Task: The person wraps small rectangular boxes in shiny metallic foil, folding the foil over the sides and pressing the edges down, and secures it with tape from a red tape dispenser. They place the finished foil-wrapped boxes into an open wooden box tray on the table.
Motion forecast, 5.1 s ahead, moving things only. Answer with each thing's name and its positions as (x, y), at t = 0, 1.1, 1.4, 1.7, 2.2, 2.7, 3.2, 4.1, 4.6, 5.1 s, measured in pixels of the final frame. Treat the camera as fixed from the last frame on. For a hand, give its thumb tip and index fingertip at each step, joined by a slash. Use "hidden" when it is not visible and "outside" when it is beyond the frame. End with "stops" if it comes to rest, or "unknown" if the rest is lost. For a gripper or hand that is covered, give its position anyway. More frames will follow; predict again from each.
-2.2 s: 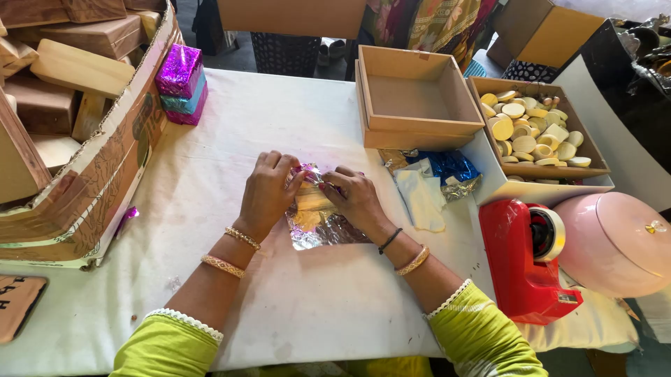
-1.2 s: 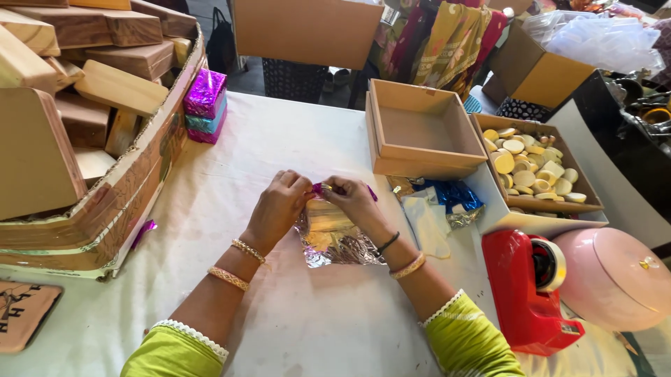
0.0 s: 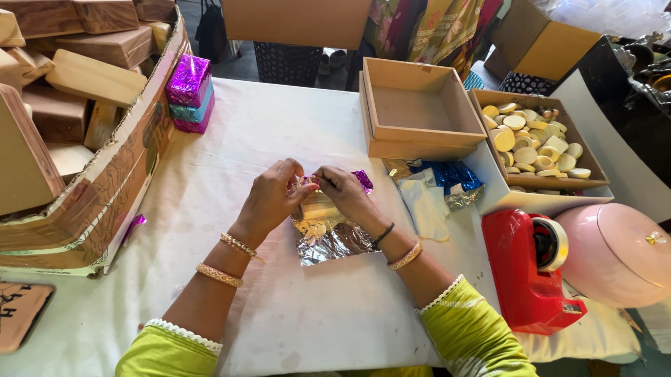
small block with magenta foil wrapping: (329, 218) (333, 217) (334, 216) (333, 213) (332, 214) (340, 215) (339, 212) (336, 203) stops
left hand: (314, 184)/(299, 174) (296, 199)/(302, 197) (300, 209)/(304, 202) (297, 206)/(301, 199) (307, 192)/(308, 184) (321, 217)/(329, 201) (322, 215)/(330, 202) (326, 221)/(328, 204) (320, 200)/(313, 192) (320, 199)/(323, 196)
right hand: (315, 182)/(319, 183) (331, 215)/(330, 186) (346, 212)/(341, 196) (346, 215)/(342, 200) (345, 214)/(342, 204) (358, 209)/(361, 206) (350, 216)/(349, 199) (365, 201)/(366, 195) (353, 175)/(353, 168) (375, 222)/(368, 211)

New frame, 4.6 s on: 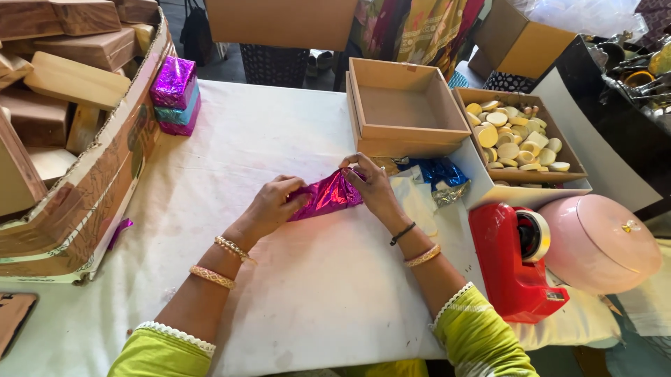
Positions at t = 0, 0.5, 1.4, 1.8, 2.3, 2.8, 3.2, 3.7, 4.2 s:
small block with magenta foil wrapping: (325, 197) (326, 199) (332, 212) (335, 210) (330, 212) (330, 211) (327, 208) (318, 207) (326, 205)
left hand: (311, 200)/(304, 192) (311, 198)/(314, 195) (315, 213)/(315, 202) (318, 202)/(316, 196) (308, 222)/(324, 200) (307, 220)/(321, 197) (301, 219)/(311, 197) (285, 213)/(277, 201) (319, 218)/(333, 204)
right hand: (343, 174)/(343, 166) (366, 219)/(359, 209) (340, 220)/(339, 177) (341, 216)/(338, 182) (341, 215)/(342, 200) (339, 216)/(338, 181) (345, 208)/(344, 192) (343, 207)/(347, 204) (345, 211)/(345, 205)

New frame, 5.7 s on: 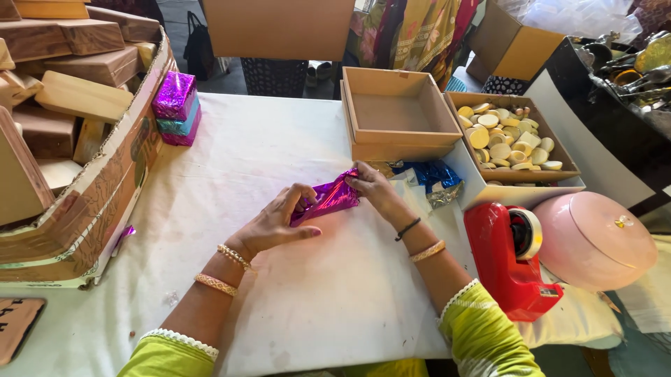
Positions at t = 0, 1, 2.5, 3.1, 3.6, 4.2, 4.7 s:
small block with magenta foil wrapping: (325, 198) (315, 198) (317, 199) (315, 201) (321, 200) (317, 200) (311, 202)
left hand: (319, 231)/(311, 197) (287, 203)/(283, 194) (287, 194)/(282, 198) (286, 197)/(281, 200) (315, 198)/(312, 193) (312, 196)/(309, 193) (286, 198)/(283, 197)
right hand: (347, 178)/(348, 177) (347, 183)/(339, 183) (342, 186)/(352, 188) (339, 190)/(354, 190) (339, 189)/(350, 191) (339, 202)/(331, 191) (331, 197)/(341, 195)

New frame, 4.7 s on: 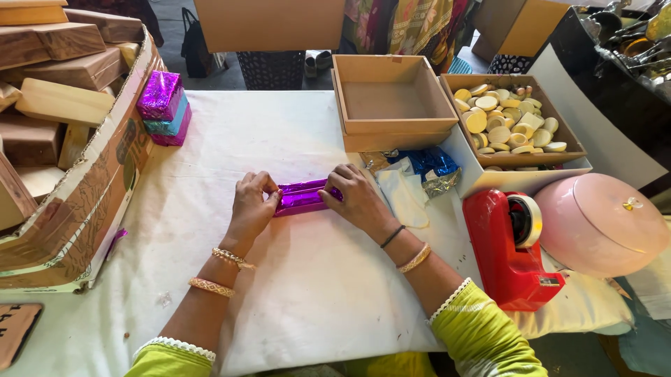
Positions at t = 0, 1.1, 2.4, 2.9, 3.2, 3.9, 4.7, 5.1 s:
left hand: (278, 194)/(274, 194) (302, 209)/(304, 205) (304, 204)/(307, 200) (305, 199)/(301, 194) (305, 198)/(297, 193) (299, 195)/(285, 193) (288, 200)/(283, 195) (275, 202)/(272, 198)
right hand: (321, 193)/(331, 190) (330, 186)/(321, 183) (322, 212)/(328, 206) (326, 198)/(323, 192) (321, 195)/(326, 192) (336, 190)/(338, 187) (318, 205)/(310, 193) (317, 204)/(308, 194)

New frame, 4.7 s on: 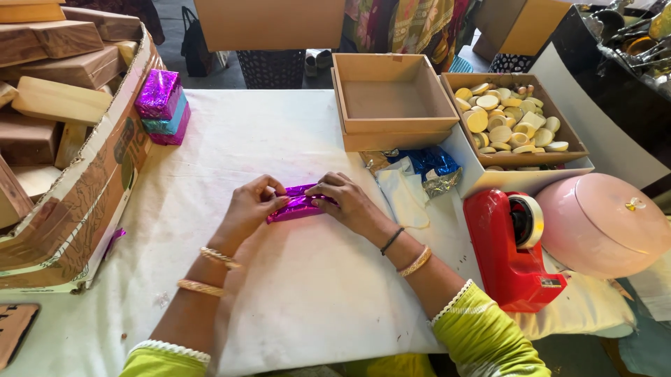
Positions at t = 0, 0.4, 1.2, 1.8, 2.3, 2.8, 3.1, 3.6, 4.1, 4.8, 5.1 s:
small block with magenta foil wrapping: (298, 202) (296, 202) (308, 200) (308, 203) (308, 202) (307, 202) (307, 202) (309, 200) stops
piece of clear tape: hidden hidden hidden hidden hidden hidden (554, 251) (559, 277) (514, 320) (318, 191) (318, 191)
left hand: (288, 200)/(282, 195) (275, 203)/(272, 198) (308, 216)/(313, 197) (309, 223)/(314, 200) (310, 222)/(312, 202) (309, 221)/(313, 199) (309, 221)/(313, 199) (310, 220)/(314, 197) (314, 225)/(315, 204) stops
right hand: (317, 205)/(310, 194) (316, 204)/(308, 194) (352, 173)/(357, 169) (356, 205)/(361, 185) (530, 246)/(524, 241) (549, 260)/(546, 261) (568, 257)/(562, 260) (566, 286)/(577, 281) (518, 315)/(520, 316) (323, 193)/(328, 189) (325, 192)/(328, 189)

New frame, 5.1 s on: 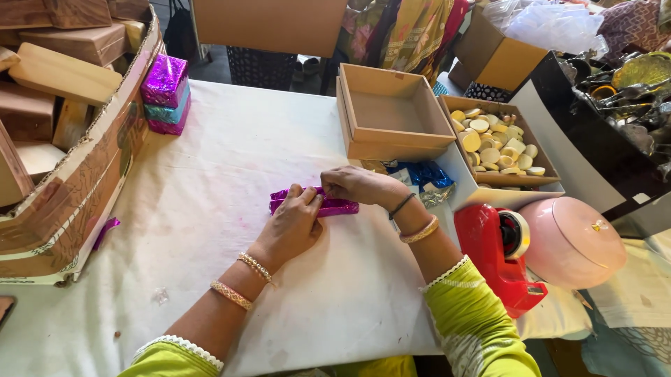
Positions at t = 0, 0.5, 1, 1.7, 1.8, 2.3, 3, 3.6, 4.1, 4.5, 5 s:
small block with magenta foil wrapping: (315, 202) (315, 201) (314, 201) (313, 170) (312, 167) (321, 188) (315, 194) (313, 195) (314, 195) (319, 197) (321, 195)
left hand: (316, 222)/(317, 201) (315, 224)/(319, 196) (315, 219)/(321, 189) (313, 190)/(290, 155) (314, 188)/(286, 153) (327, 193)/(308, 162) (313, 180)/(307, 177) (309, 175)/(308, 177) (305, 187)/(290, 186) (309, 184)/(305, 183) (322, 200)/(320, 178)
right hand: (327, 192)/(330, 189) (332, 196)/(338, 184) (351, 169)/(349, 169) (313, 199)/(307, 197) (311, 188)/(305, 173) (330, 198)/(322, 168) (322, 184)/(326, 169) (319, 186)/(322, 174) (329, 190)/(325, 173) (329, 184)/(329, 170) (328, 183)/(333, 161)

